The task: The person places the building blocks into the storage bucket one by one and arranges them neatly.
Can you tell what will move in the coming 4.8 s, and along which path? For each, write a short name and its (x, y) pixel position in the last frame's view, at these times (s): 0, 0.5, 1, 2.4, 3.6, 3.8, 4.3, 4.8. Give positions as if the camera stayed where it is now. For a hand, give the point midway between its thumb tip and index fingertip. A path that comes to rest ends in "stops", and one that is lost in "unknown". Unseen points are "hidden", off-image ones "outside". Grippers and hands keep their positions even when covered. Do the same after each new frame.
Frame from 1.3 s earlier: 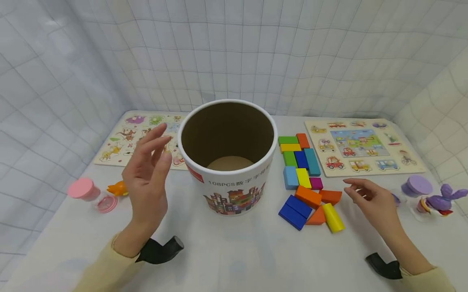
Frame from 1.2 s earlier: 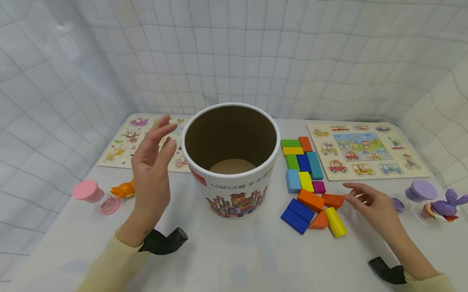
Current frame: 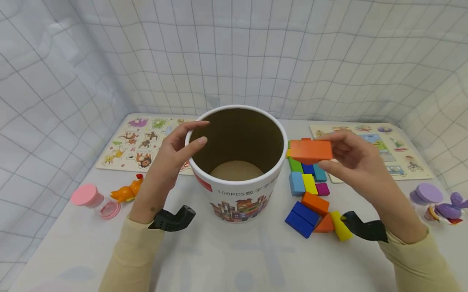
orange wooden block: (311, 150) (240, 146) (241, 170) stops
orange rectangular block: (315, 204) (315, 204) (315, 204) (318, 186) (228, 169) stops
right hand: (310, 153) (242, 145) (282, 146) (320, 191) (263, 139) (305, 164) (314, 223) (315, 221)

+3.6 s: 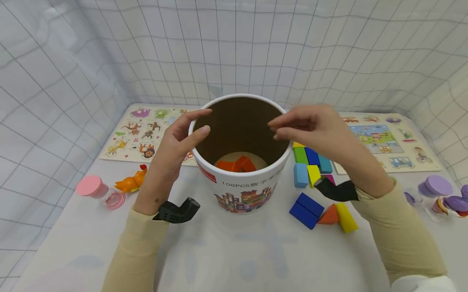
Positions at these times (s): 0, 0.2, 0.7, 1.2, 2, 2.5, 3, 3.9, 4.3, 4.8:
orange triangular block: (329, 216) (329, 216) (329, 216) (329, 213) (259, 128) (259, 168) stops
yellow cylinder block: (346, 217) (346, 217) (346, 217) (346, 217) (346, 217) (346, 217) (335, 220) (330, 155) (250, 124) (233, 168)
right hand: (269, 132) (312, 158) (319, 216) (319, 214) (254, 126) (324, 169) (326, 219) (315, 159) (240, 124) (297, 145)

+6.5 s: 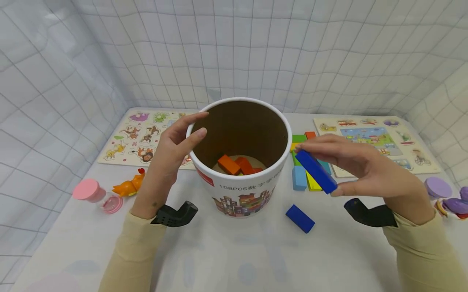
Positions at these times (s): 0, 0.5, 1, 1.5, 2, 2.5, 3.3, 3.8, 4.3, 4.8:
dark blue rectangular block: (317, 171) (242, 135) hidden hidden hidden hidden hidden hidden hidden hidden
dark blue rectangular block: (300, 218) (300, 218) (300, 218) (300, 218) (302, 225) (302, 236) (259, 132) (234, 167) hidden hidden
right hand: (308, 172) (233, 136) (271, 132) (298, 227) (287, 231) (288, 234) (251, 129) (235, 115) (297, 164) (286, 182)

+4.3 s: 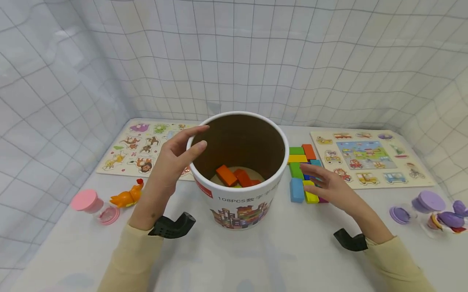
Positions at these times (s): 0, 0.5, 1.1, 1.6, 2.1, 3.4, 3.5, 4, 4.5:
light blue block: (297, 191) (296, 193) (314, 143) (246, 129) hidden hidden hidden hidden hidden
flat yellow rectangular block: (311, 192) (311, 192) (311, 192) (311, 192) (311, 192) (311, 198) (308, 199) (313, 180) (261, 131)
right hand: (295, 175) (284, 193) (308, 141) (240, 127) (301, 133) (296, 201) (295, 202) (304, 179) (254, 128)

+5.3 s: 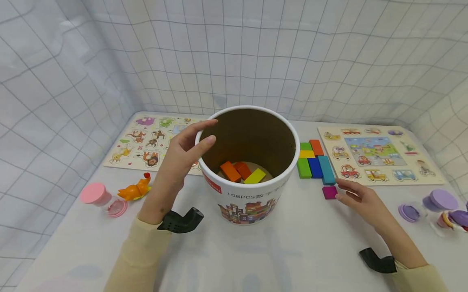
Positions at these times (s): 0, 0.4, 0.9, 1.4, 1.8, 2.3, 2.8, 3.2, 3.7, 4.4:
small magenta block: (330, 192) (323, 200) (323, 170) (277, 128) (256, 165) stops
long teal block: (326, 170) (326, 170) (326, 170) (326, 170) (326, 170) (328, 167) (323, 167) (323, 168) (326, 175) (338, 118)
right hand: (327, 186) (314, 202) (315, 171) (272, 129) (313, 135) (311, 167) (316, 170) (306, 167) (314, 174) (316, 132)

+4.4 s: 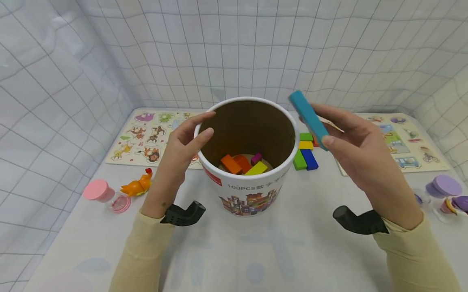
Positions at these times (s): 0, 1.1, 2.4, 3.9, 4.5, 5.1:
right hand: (312, 124) (300, 155) (313, 150) (295, 128) (295, 163) (292, 160)

